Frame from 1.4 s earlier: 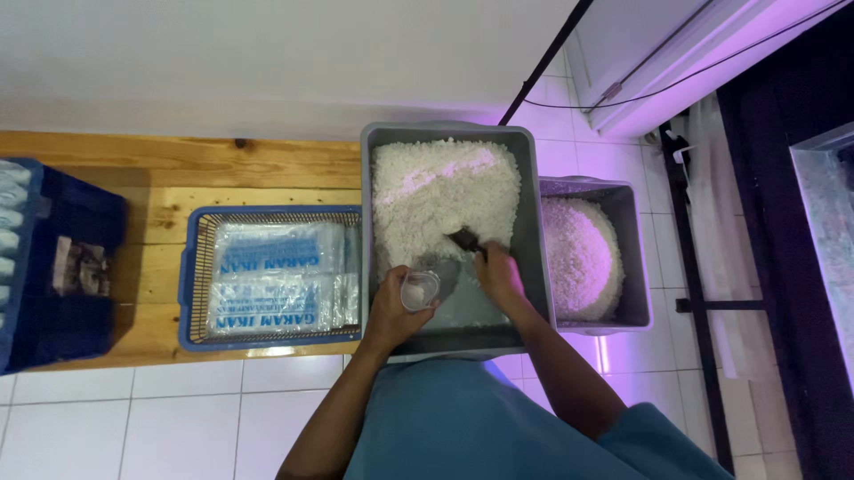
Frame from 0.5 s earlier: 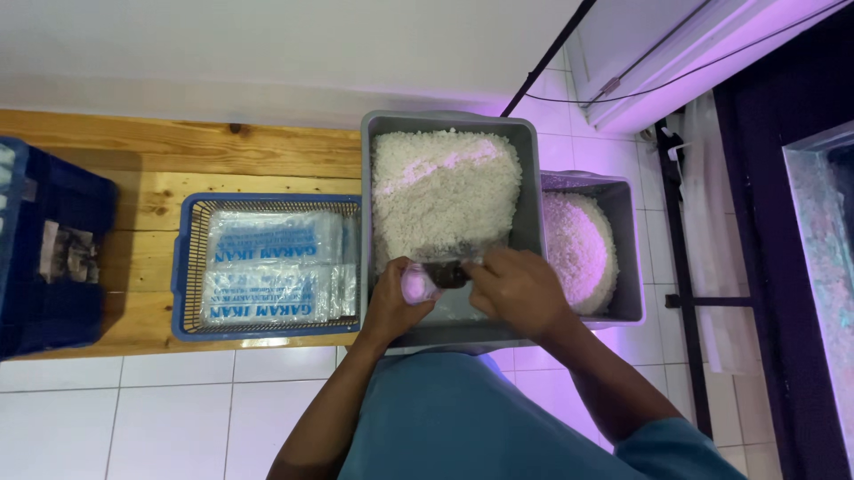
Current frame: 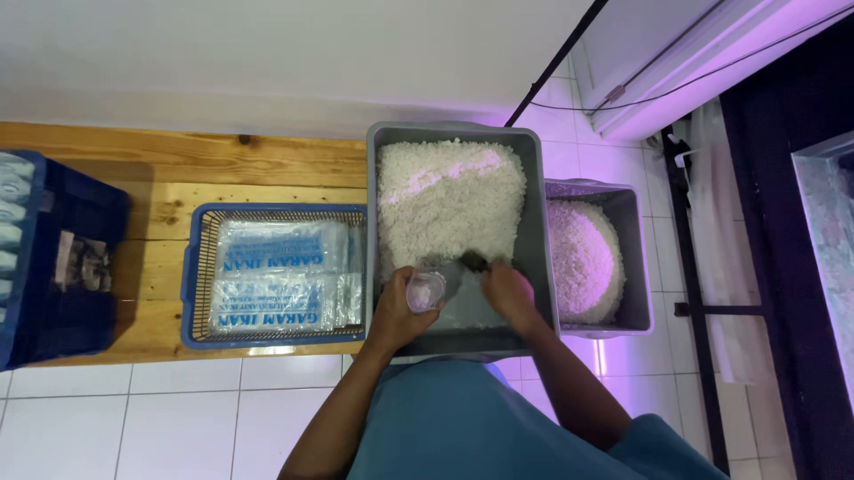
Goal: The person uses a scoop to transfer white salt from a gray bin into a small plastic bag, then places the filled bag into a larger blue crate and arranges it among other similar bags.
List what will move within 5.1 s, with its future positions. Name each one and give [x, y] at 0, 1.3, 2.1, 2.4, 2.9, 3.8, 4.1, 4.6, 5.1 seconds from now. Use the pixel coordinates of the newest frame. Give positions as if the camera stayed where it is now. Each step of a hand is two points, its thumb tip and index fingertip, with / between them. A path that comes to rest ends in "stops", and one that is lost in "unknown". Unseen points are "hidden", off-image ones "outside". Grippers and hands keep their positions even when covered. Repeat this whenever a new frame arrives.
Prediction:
black scoop: [476, 263] [453, 285] [440, 251] [473, 251] [448, 287] [507, 233] [516, 233] [538, 231] [538, 231]
clear plastic bag with blue print: [424, 291] [422, 292] [424, 292] [426, 291] [422, 291] [417, 291] [418, 288] [455, 267] [438, 265]
left hand: [440, 308]/[415, 274] [440, 308]/[415, 271] [441, 307]/[416, 274] [439, 308]/[413, 272] [440, 309]/[417, 271] [435, 307]/[409, 273] [441, 303]/[415, 267] [484, 280]/[460, 214] [466, 283]/[423, 254]
right hand: [484, 275]/[493, 276] [475, 291]/[477, 283] [451, 258]/[455, 257] [494, 258]/[492, 247] [466, 287]/[466, 282] [520, 233]/[517, 238] [501, 231]/[508, 216] [447, 312]/[436, 269] [454, 306]/[446, 277]

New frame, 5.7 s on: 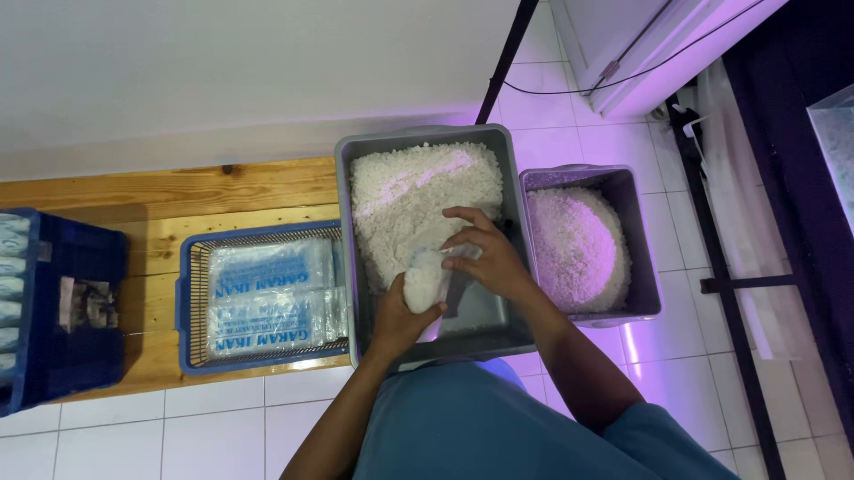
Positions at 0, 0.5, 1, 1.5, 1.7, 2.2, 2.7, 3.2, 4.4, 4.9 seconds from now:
clear plastic bag with blue print: [424, 284] [420, 281] [413, 274] [421, 276] [409, 283] [408, 277] [403, 261] [457, 256] [444, 256] [437, 261]
left hand: [448, 305]/[420, 275] [438, 303]/[409, 278] [432, 298]/[400, 275] [437, 304]/[407, 276] [431, 299]/[401, 280] [419, 277]/[408, 263] [426, 270]/[398, 259] [441, 301]/[417, 264] [445, 304]/[426, 287] [429, 299]/[408, 285]
right hand: [443, 263]/[444, 248] [457, 219]/[454, 225] [464, 229]/[457, 223] [458, 220]/[453, 231] [464, 233]/[468, 215] [430, 311]/[427, 297] [434, 312]/[427, 260] [460, 267]/[455, 245] [469, 235]/[442, 224] [445, 262]/[435, 225]

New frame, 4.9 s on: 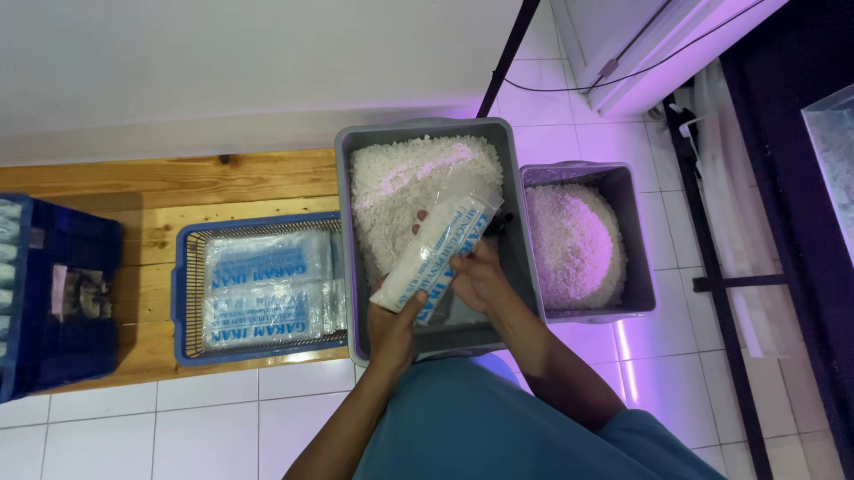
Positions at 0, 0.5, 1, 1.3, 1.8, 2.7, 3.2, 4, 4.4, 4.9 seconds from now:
clear plastic bag with blue print: [436, 253] [443, 256] [431, 247] [427, 244] [428, 261] [450, 303] [452, 304] [448, 299] [443, 301] [431, 293]
left hand: [429, 291]/[406, 278] [448, 316]/[437, 268] [439, 281]/[424, 242] [443, 303]/[431, 256] [443, 307]/[434, 272] [457, 318]/[451, 282] [457, 315]/[451, 287] [453, 322]/[454, 287] [442, 313]/[446, 287] [437, 307]/[439, 278]
right hand: [445, 254]/[435, 217] [439, 255]/[436, 234] [428, 303]/[418, 263] [429, 300]/[423, 293] [441, 306]/[439, 243] [438, 318]/[422, 279] [438, 320]/[422, 285] [434, 322]/[422, 288] [437, 319]/[425, 290] [445, 283]/[436, 259]

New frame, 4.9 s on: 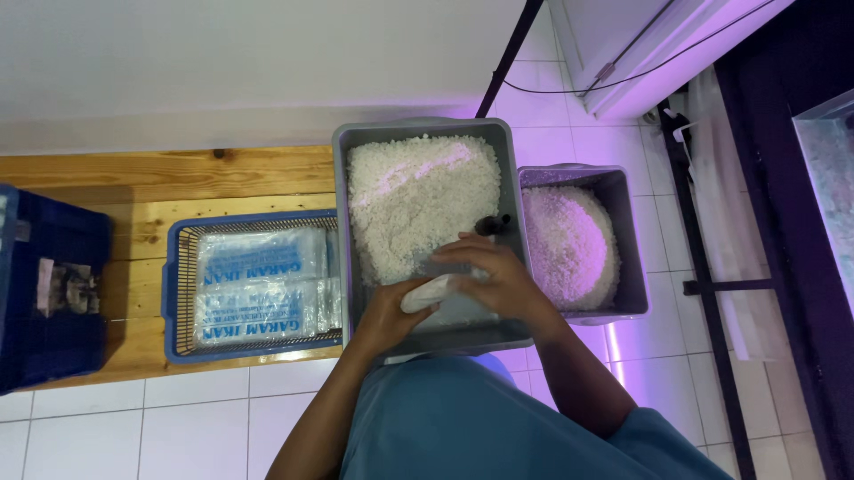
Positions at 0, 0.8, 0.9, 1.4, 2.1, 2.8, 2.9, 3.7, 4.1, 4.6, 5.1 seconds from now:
clear plastic bag with blue print: [428, 293] [417, 295] [415, 296] [379, 304] [323, 304] [248, 314] [209, 322] [122, 333] [90, 346] outside outside
left hand: [433, 308]/[436, 278] [431, 305]/[432, 277] [429, 308]/[430, 279] [401, 319]/[401, 284] [347, 316]/[346, 279] [291, 320]/[289, 288] [260, 323]/[258, 293] [190, 339]/[186, 327] [173, 347]/[165, 336] outside outside
right hand: [444, 284]/[434, 259] [437, 286]/[434, 283] [436, 283]/[435, 284] [402, 284]/[406, 289] [327, 300]/[332, 285] [244, 297]/[257, 300] [196, 313]/[205, 307] [93, 311]/[104, 323] [34, 331]/[54, 339] outside outside

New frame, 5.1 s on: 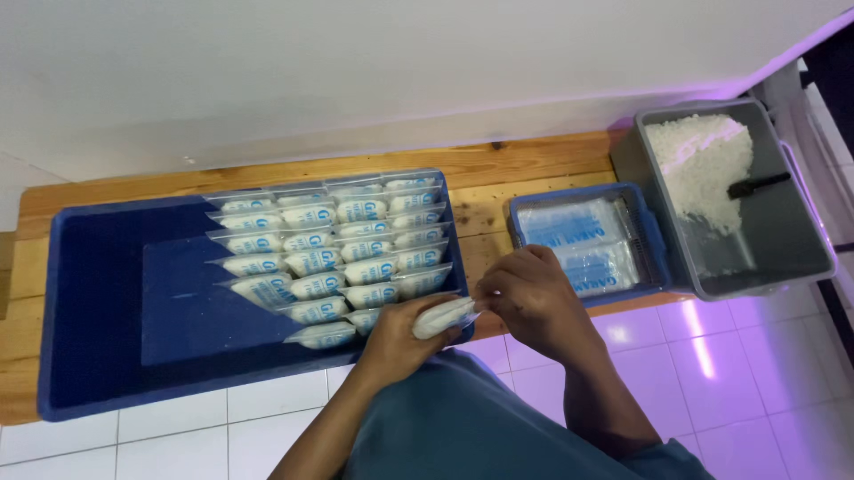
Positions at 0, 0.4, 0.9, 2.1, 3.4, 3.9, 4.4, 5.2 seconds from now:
clear plastic bag with blue print: [444, 317] [420, 324] [262, 330] [282, 304] [279, 307] [264, 307] stops
left hand: [460, 333]/[458, 301] [431, 339]/[427, 308] [288, 345]/[281, 307] [293, 314]/[281, 296] [263, 298]/[264, 290] [289, 325]/[285, 320] [465, 322]/[463, 305] [530, 327]/[534, 316]
right hand: [474, 301]/[484, 298] [447, 290]/[454, 294] [273, 314]/[281, 308] [285, 293]/[289, 289] [289, 297]/[293, 288] [322, 306]/[323, 299] [478, 301]/[481, 292] [553, 288]/[557, 282]

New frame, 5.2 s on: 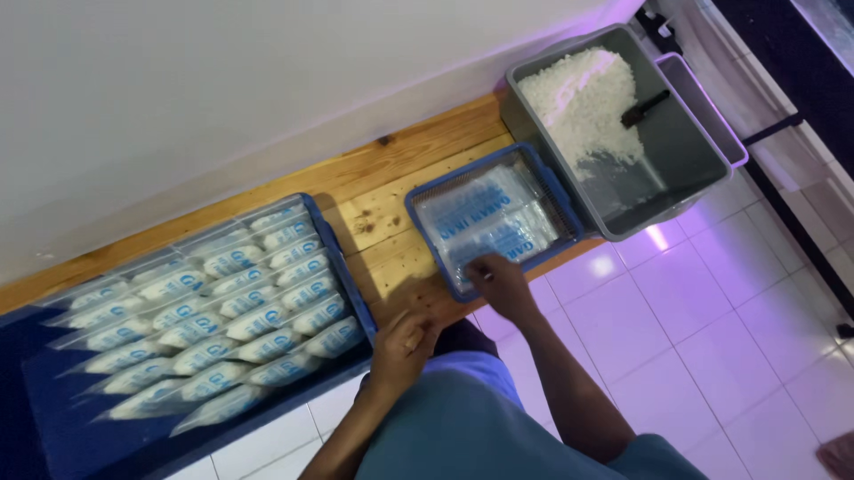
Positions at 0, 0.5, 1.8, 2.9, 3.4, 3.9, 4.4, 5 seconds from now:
black scoop: [642, 109] [642, 109] [642, 109] [642, 109] [621, 123] [618, 169] [543, 193] [640, 130]
clear plastic bag with blue print: [499, 243] [481, 246] [584, 191] [667, 147] [674, 133] [633, 167] [623, 185] [641, 149]
left hand: [438, 328]/[437, 317] [483, 277]/[481, 270] [584, 219]/[562, 162] [635, 182]/[628, 132] [671, 149]/[628, 119] [642, 179]/[593, 158] [637, 197]/[586, 180] [647, 168]/[602, 141]
right hand: [468, 273]/[470, 266] [506, 204]/[509, 198] [586, 200]/[579, 194] [666, 159]/[661, 158] [637, 122]/[631, 115] [635, 148]/[639, 173] [560, 194]/[559, 200] [669, 127]/[659, 118]

